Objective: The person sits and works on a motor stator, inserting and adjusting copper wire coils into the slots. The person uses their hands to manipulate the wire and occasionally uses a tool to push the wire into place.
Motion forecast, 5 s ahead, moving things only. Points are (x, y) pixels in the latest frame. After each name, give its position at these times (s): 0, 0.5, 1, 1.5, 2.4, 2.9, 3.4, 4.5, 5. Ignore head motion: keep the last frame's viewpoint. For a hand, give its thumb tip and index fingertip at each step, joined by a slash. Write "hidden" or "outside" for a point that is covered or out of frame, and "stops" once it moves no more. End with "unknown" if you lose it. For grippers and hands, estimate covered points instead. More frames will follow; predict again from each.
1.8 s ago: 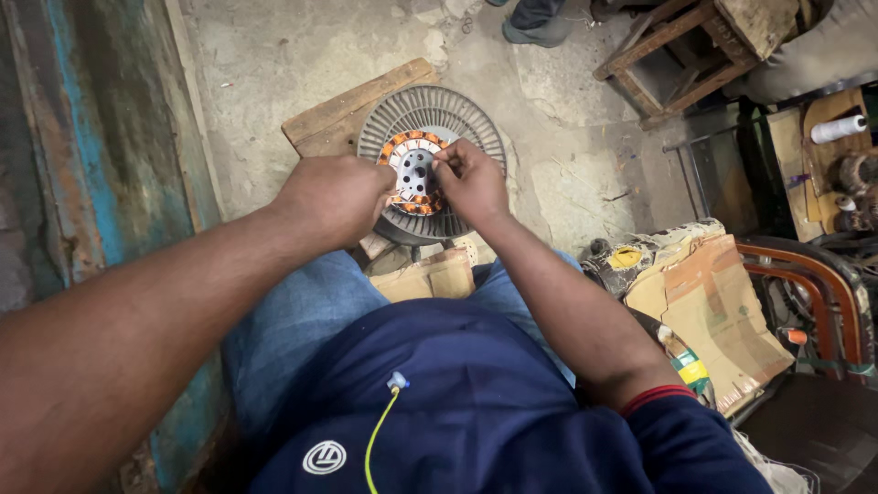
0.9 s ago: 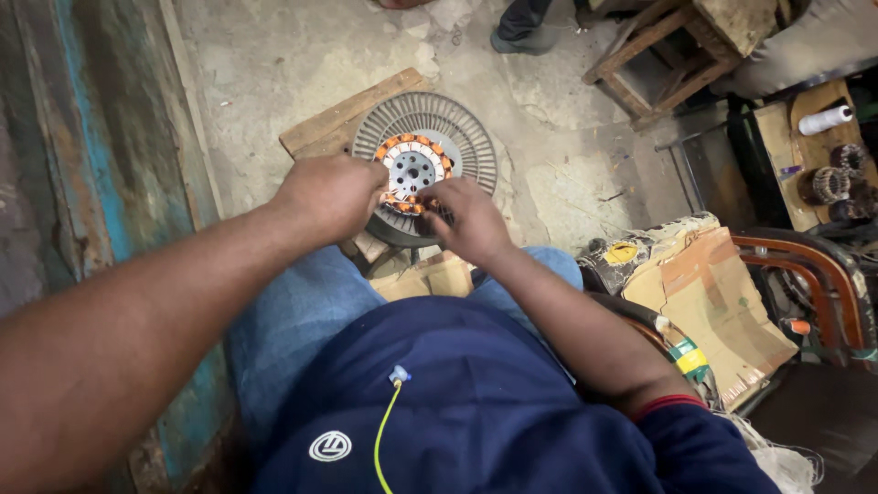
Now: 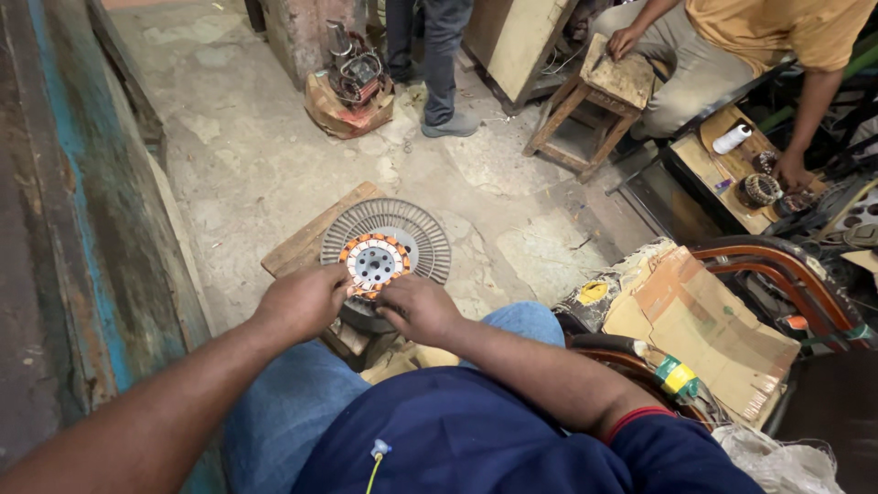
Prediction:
copper lead wire with white sleeve: (362, 290) (355, 294) (356, 293) (356, 287) (366, 289) (367, 287) (369, 309) (377, 292) (375, 290)
left hand: (347, 290)/(343, 282) (350, 297)/(344, 297) (345, 294)/(344, 295) (349, 288)/(345, 283) (348, 263)/(355, 243) (344, 259)/(355, 238) (348, 259)/(356, 235) (353, 273)/(350, 260) (359, 304)/(356, 271)
right hand: (384, 314)/(381, 304) (381, 330)/(383, 321) (386, 336)/(386, 328) (390, 337)/(389, 331) (398, 353)/(396, 346) (399, 349)/(399, 342) (401, 377)/(395, 373) (442, 307)/(448, 293) (378, 307)/(393, 294)

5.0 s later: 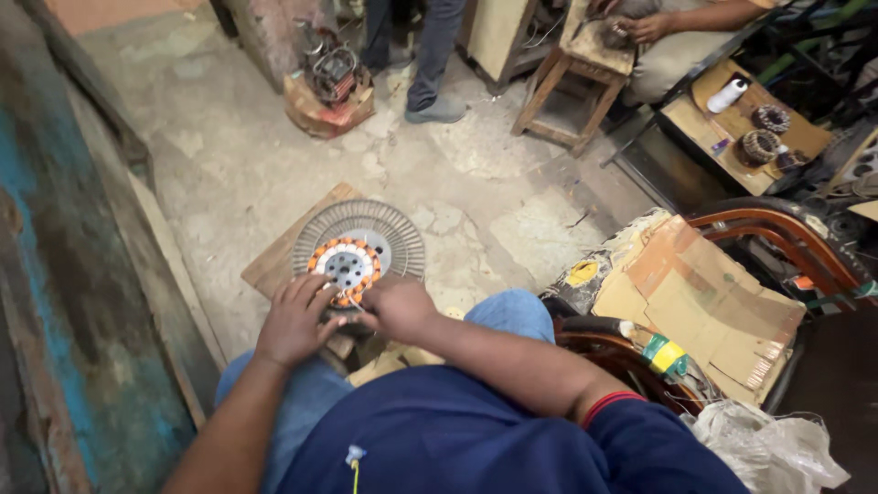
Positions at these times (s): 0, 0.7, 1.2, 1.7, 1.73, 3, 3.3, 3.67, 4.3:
round motor stator with copper coils: (344, 270) (355, 258) (366, 256) (364, 258) (364, 260) (352, 276) stops
copper lead wire with white sleeve: (355, 305) (354, 303) (369, 305) (370, 304) (370, 305) (380, 324) (388, 331) (377, 334) (367, 354)
left hand: (341, 320)/(334, 287) (346, 304)/(341, 279) (362, 302)/(357, 277) (362, 301)/(357, 276) (362, 301)/(358, 276) (363, 298)/(361, 290) (368, 325)/(370, 319) (351, 337)/(355, 328) (349, 357)/(351, 349)
right hand: (359, 321)/(374, 306) (359, 315)/(363, 309) (379, 321)/(369, 322) (380, 327)/(370, 333) (381, 327)/(370, 332) (411, 361)/(398, 348) (439, 375)/(415, 361) (443, 369)/(416, 350) (434, 357)/(424, 351)

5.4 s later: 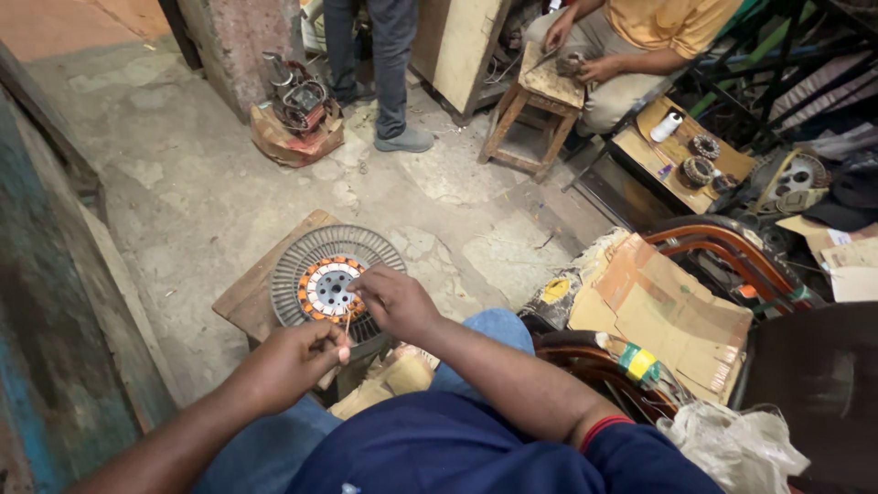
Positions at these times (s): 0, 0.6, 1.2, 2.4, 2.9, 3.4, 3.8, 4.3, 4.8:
copper lead wire with white sleeve: (347, 322) (348, 326) (346, 322) (332, 310) (330, 303) (329, 324) (323, 327) (322, 328) (331, 323)
left hand: (346, 357)/(345, 354) (349, 364)/(352, 323) (347, 375)/(350, 311) (333, 351)/(325, 297) (327, 338)/(322, 285) (326, 346)/(327, 287) (330, 344)/(330, 320) (328, 344)/(329, 324) (333, 337)/(332, 314)

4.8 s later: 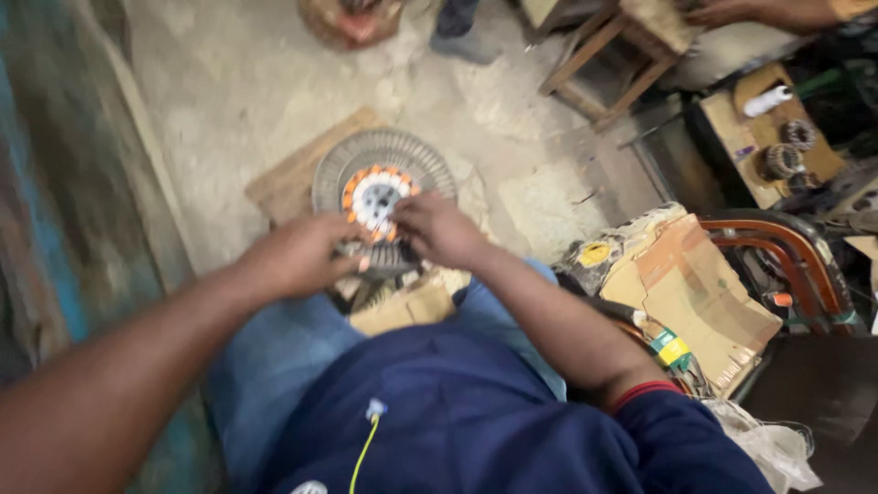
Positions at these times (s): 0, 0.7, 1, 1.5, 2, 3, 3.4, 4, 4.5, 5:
round motor stator with copper coils: (381, 202) (388, 205) (387, 207) (384, 205) (365, 197) (359, 191) (359, 190) (366, 191) stops
copper lead wire with white sleeve: (361, 250) (375, 246) (373, 247) (378, 239) (377, 228) (399, 251) (405, 255) (410, 249) (394, 249) (393, 241)
left hand: (364, 266)/(365, 241) (368, 271)/(365, 251) (365, 271)/(367, 254) (366, 273)/(367, 251) (365, 240)/(358, 226) (360, 205)/(365, 197) (359, 205)/(365, 195) (370, 211)/(367, 204) (358, 211)/(361, 204) (363, 220)/(373, 210)
right hand: (407, 237)/(391, 219) (401, 248)/(400, 233) (403, 243)/(400, 233) (406, 256)/(410, 251) (412, 261)/(412, 259) (479, 326)/(475, 325) (490, 337)/(488, 336) (487, 331)/(483, 327) (498, 308)/(496, 294) (405, 269)/(404, 244)

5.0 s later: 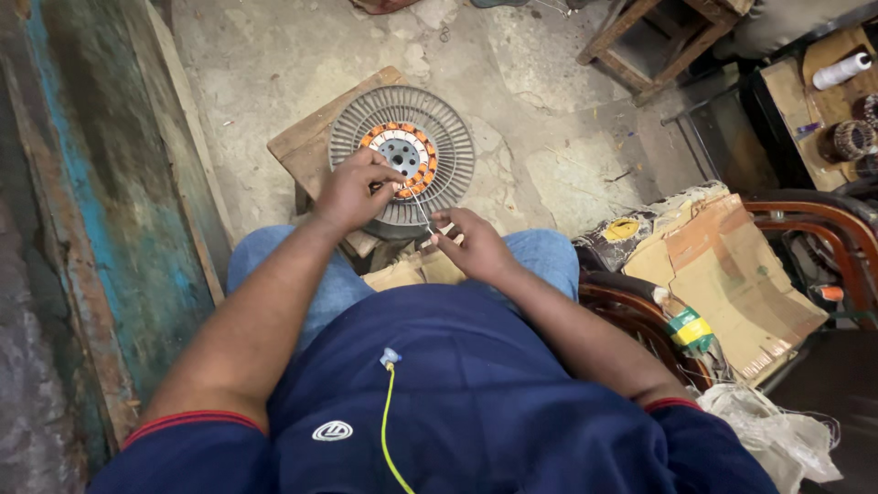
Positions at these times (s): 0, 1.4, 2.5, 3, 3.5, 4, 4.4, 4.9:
copper lead wire with white sleeve: (421, 210) (411, 212) (414, 213) (411, 224) stops
left hand: (393, 188)/(402, 178) (394, 192)/(401, 180) (405, 209)/(405, 182) (406, 212)/(404, 179) (403, 208)/(399, 183) (406, 209)/(403, 183) (410, 201)/(399, 182) (400, 193)/(397, 184)
right hand: (432, 237)/(432, 213) (416, 233)/(417, 232) (421, 233)/(416, 234) (421, 255)/(413, 254) (429, 256)/(419, 253) (422, 260)/(413, 256) (423, 265)/(413, 250) (430, 267)/(419, 250)

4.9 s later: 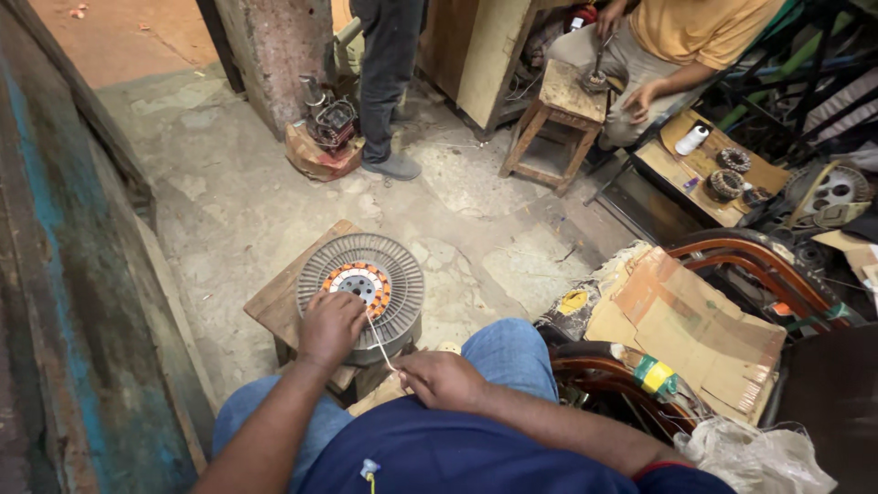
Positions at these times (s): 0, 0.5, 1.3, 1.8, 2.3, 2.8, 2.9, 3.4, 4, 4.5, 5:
copper lead wire with white sleeve: (380, 344) (378, 340) (390, 336) (392, 320) (392, 316) (391, 312) (391, 310) stops
left hand: (366, 315)/(361, 308) (362, 309)/(361, 302) (362, 309)/(359, 305) (363, 301)/(358, 298) (365, 301)/(362, 299) (366, 299)/(360, 299) stops
right hand: (403, 377)/(390, 363) (405, 381)/(393, 367) (429, 376)/(420, 365) (456, 364)/(450, 356) (461, 358)/(452, 347) (463, 351)/(457, 342) (464, 352)/(458, 342) (465, 351)/(459, 339) (469, 348)/(464, 337) stops

